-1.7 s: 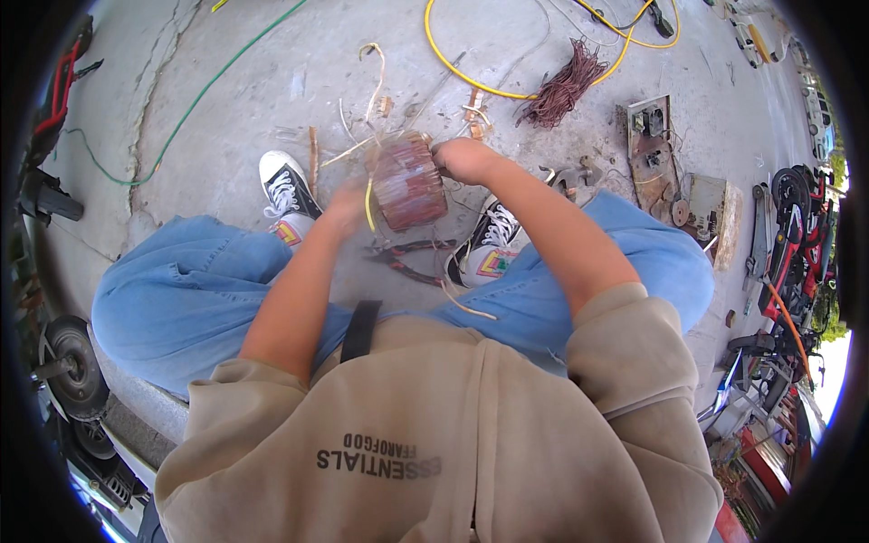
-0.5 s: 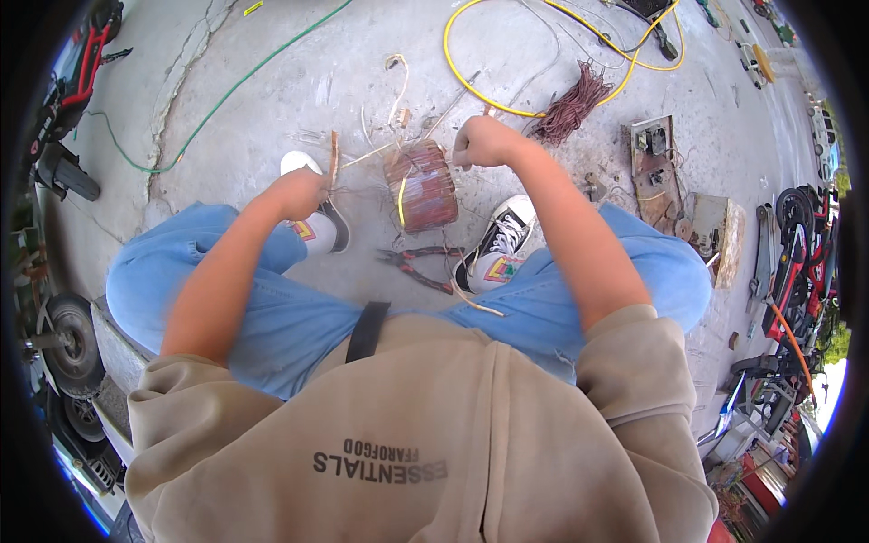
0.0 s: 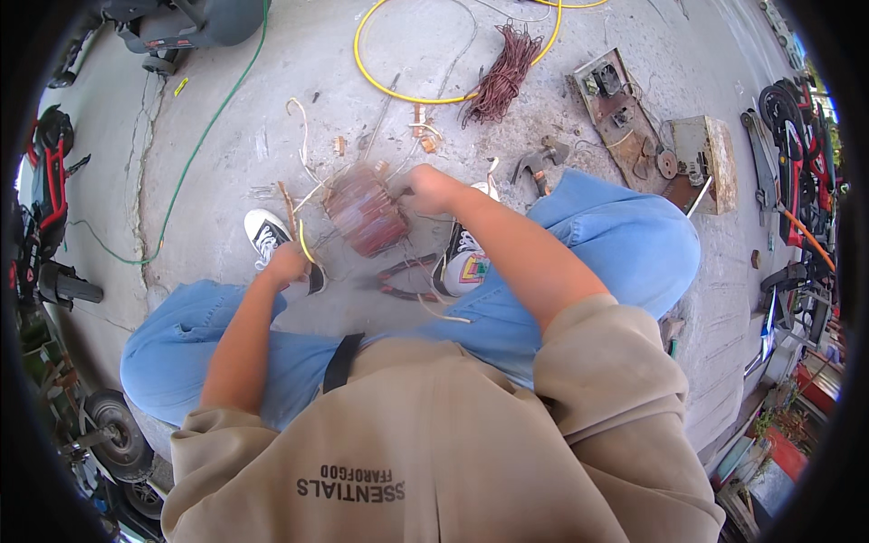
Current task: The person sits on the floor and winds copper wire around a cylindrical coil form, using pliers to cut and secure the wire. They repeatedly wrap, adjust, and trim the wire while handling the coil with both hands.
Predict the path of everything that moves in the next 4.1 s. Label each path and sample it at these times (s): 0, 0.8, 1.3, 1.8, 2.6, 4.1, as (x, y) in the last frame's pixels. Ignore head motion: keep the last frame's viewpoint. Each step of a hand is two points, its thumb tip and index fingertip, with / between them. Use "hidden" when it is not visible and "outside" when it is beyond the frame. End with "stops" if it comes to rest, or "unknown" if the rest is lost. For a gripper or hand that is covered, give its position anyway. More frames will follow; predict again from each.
cylindrical copper wire coil: (365, 210) (364, 211) (361, 195) (363, 193) (379, 212) (378, 217)
long copper wire strand with yellow tip: (304, 247) (290, 251) (285, 197) (276, 174) (296, 253) hidden
left hand: (310, 254)/(313, 262) (319, 244)/(314, 261) (285, 218)/(291, 225) (322, 206)/(315, 200) (344, 239)/(350, 233) (363, 224)/(364, 216)
right hand: (405, 201)/(396, 196) (404, 194)/(400, 190) (390, 173)/(388, 171) (391, 166)/(393, 165) (393, 185)/(395, 188) (402, 203)/(401, 204)

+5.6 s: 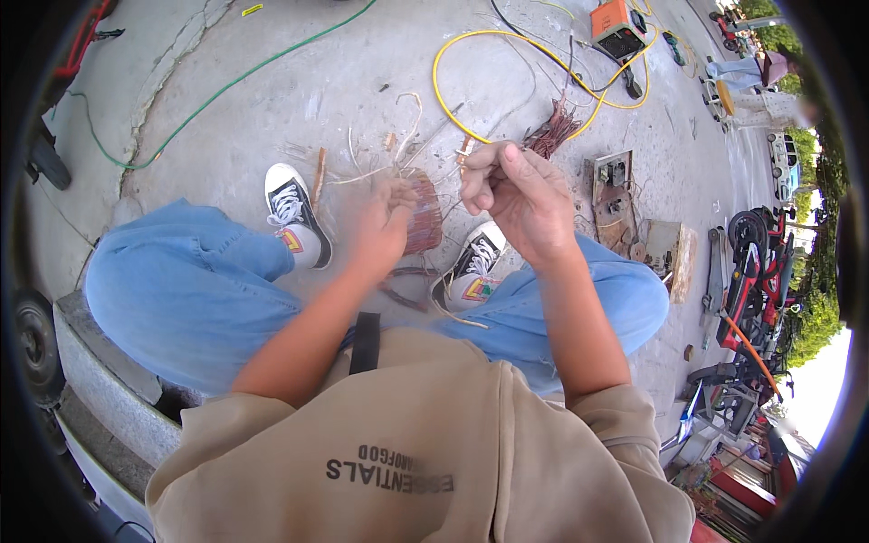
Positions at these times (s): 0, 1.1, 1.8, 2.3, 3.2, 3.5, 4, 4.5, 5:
cylindrical copper wire coil: (420, 212) (404, 211) (401, 201) (404, 190) (402, 193) (409, 174) (386, 96) (393, 99) (393, 99)
long copper wire strand with yellow tip: (468, 163) (464, 183) (465, 181) (470, 168) (552, 145) (558, 155) (504, 155) (337, 63) (263, 86)
left hand: (406, 209)/(405, 196) (385, 186)/(377, 192) (399, 162)/(383, 171) (383, 152)/(380, 162) (391, 159)/(390, 173) (397, 131)/(399, 145) (371, 60)/(367, 83) (338, 35)/(338, 44) (280, 91)/(266, 93)
right hand: (510, 155)/(465, 160) (478, 174)/(471, 179) (489, 180)/(473, 176) (521, 149)/(491, 144) (678, 80)/(665, 64) (698, 90)/(699, 82) (630, 99)/(630, 109) (569, 49)/(572, 39) (439, 123)/(427, 109)

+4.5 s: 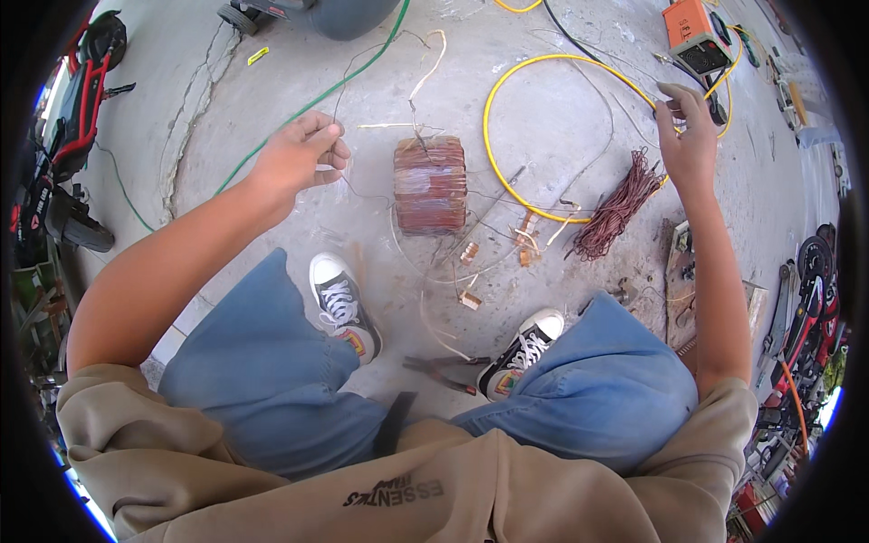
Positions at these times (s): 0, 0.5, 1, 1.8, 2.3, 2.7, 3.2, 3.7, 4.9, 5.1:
cylindrical copper wire coil: (430, 185) (430, 185) (427, 188) (428, 190) (426, 195) (413, 194) (422, 190) (427, 183) stops
long copper wire strand with yellow tip: (345, 170) (282, 166) (314, 143) (301, 159) (298, 164) (307, 151) (470, 187) (520, 211) (268, 200) (295, 212)
left hand: (337, 129)/(341, 139) (301, 171)/(288, 170) (379, 217)/(381, 210) (386, 201)/(391, 203) (397, 191)/(405, 191) (390, 176)/(401, 176) (381, 164)/(402, 170) (382, 168)/(375, 165) (375, 191)/(383, 186) (388, 213)/(398, 202)
right hand: (658, 111)/(662, 95) (490, 207)/(476, 183) (476, 189)/(462, 188) (482, 203)/(464, 187) (468, 207)/(446, 192) (450, 209)/(434, 203) (470, 183)/(476, 191) (548, 223)/(564, 240) (483, 196)/(466, 185) (473, 203)/(450, 189)

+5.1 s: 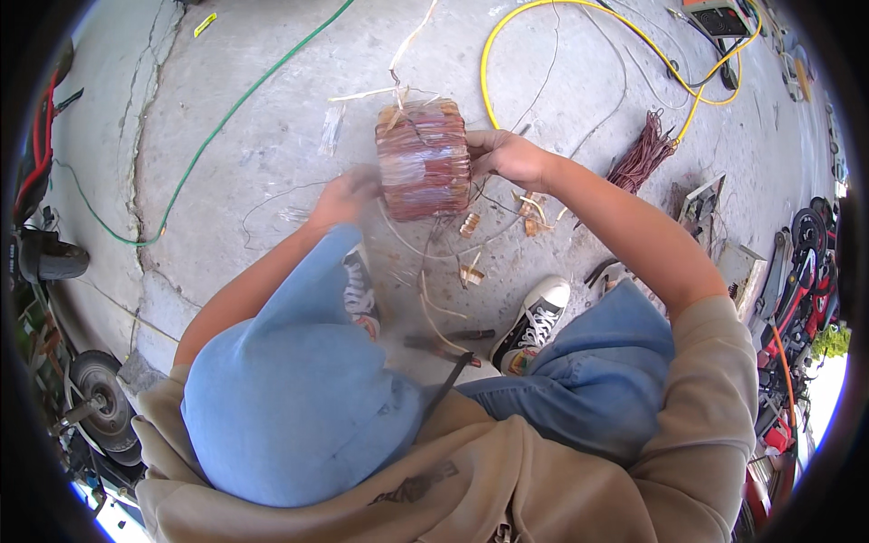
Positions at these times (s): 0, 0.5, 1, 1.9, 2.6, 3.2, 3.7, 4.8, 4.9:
long copper wire strand with yellow tip: (265, 201) (251, 189) (337, 94) (640, 191) (557, 131) (526, 161) (563, 178) (224, 222) (219, 222)
left hand: (373, 186)/(383, 170) (376, 194)/(389, 161) (310, 139)/(344, 142) (437, 230)/(426, 219) (372, 163)/(336, 184) (324, 159)/(302, 180) (336, 187)/(306, 200) (267, 166)/(290, 164) (274, 161)/(298, 156)
right hand: (473, 171)/(444, 154) (483, 180)/(468, 160) (485, 184)/(488, 177) (708, 228)/(716, 221) (707, 106)/(687, 128) (604, 177)/(610, 165) (801, 221)/(800, 208) (467, 320)/(462, 306) (522, 240)/(510, 218)

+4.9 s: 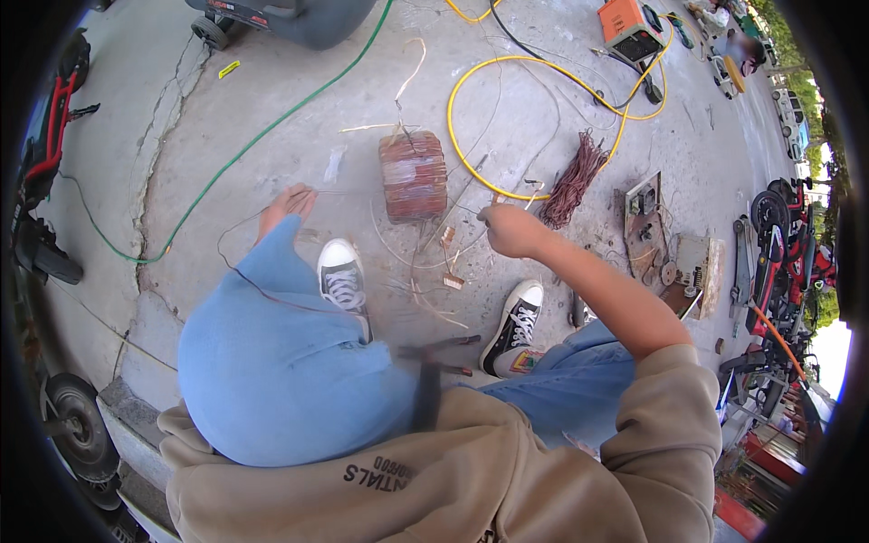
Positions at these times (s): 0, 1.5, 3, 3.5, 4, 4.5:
cylindrical copper wire coil: (413, 176) (410, 176) (436, 237) stops
long copper wire strand with yellow tip: (238, 227) (246, 192) (665, 139) (633, 132) (610, 338) (398, 156)
left hand: (286, 187)/(304, 187) (332, 187)/(350, 197) (509, 193)/(503, 155) (147, 178)/(158, 222) (34, 310)/(106, 280) (151, 247)/(150, 267)
right hand: (491, 237)/(479, 224) (445, 184)/(436, 180) (825, 193)/(827, 222) (813, 249)/(809, 270) (724, 55)/(650, 134) (673, 135)/(682, 171)

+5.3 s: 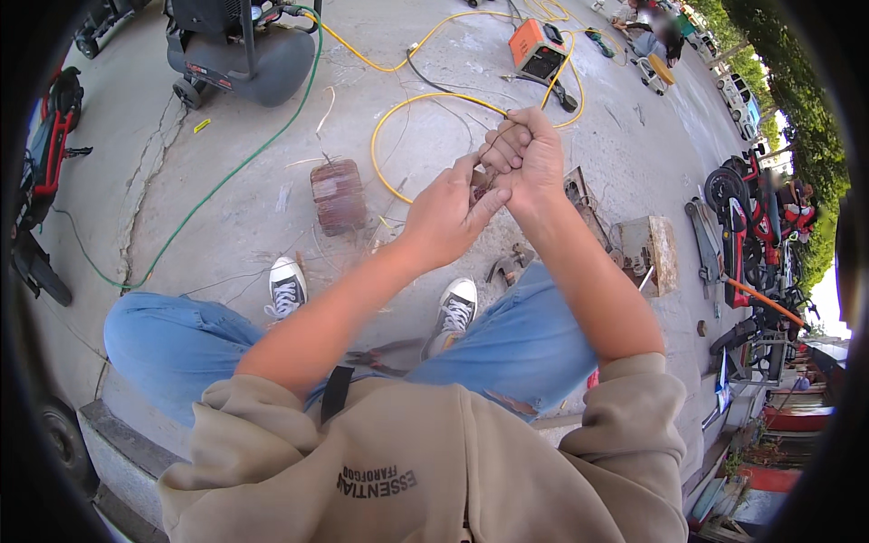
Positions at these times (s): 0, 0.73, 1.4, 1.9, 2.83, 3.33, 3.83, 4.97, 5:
long copper wire strand with yellow tip: (483, 174) (459, 170) (387, 198) (396, 242) (419, 183) (402, 199) (384, 152) (395, 173) (398, 168)
left hand: (501, 188)/(482, 167) (393, 204)/(372, 211) (354, 198)/(351, 199) (388, 195)/(385, 190) (384, 202)/(385, 192) (377, 201)/(373, 201) (309, 165)/(319, 176) (380, 124)/(402, 131) (391, 122)/(410, 138)
right hand: (508, 111)/(528, 139) (477, 147)/(482, 132) (419, 205)/(417, 213) (390, 221)/(400, 223) (463, 161)/(462, 157) (423, 209)/(440, 202) (448, 177)/(450, 181) (400, 166)/(401, 155) (407, 158)/(407, 150)

